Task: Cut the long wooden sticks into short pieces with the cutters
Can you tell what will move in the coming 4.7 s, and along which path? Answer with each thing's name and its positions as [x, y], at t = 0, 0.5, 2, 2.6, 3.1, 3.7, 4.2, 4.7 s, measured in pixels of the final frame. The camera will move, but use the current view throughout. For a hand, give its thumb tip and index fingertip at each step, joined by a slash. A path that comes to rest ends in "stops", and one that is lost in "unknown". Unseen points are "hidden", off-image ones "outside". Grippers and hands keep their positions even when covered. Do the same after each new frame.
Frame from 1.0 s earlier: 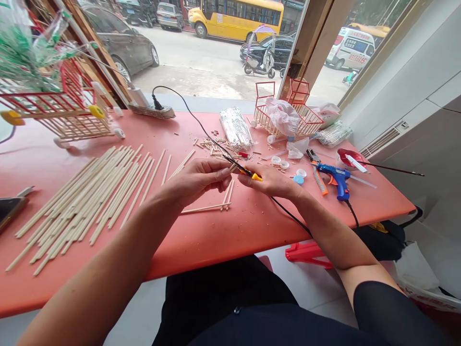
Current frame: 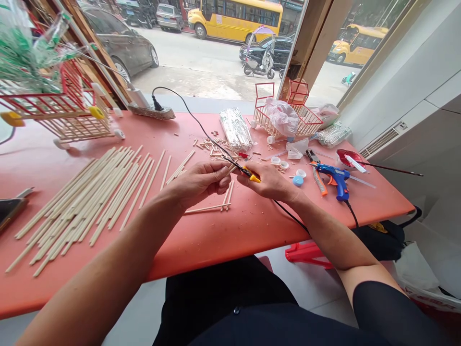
short wooden stick: [230, 170] [231, 171] [232, 174] [230, 174] [231, 173] [231, 169] [229, 173] [227, 179]
right hand: [235, 177]/[245, 181] [234, 175]/[243, 181] [237, 176]/[246, 175] [237, 177]/[251, 178] [236, 175]/[251, 175] [234, 174]/[240, 183] [235, 173]/[246, 177] [235, 178]/[235, 172]

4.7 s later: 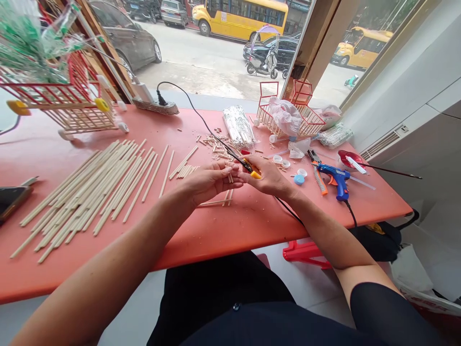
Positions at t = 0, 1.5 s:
short wooden stick: [230, 175] [226, 164]

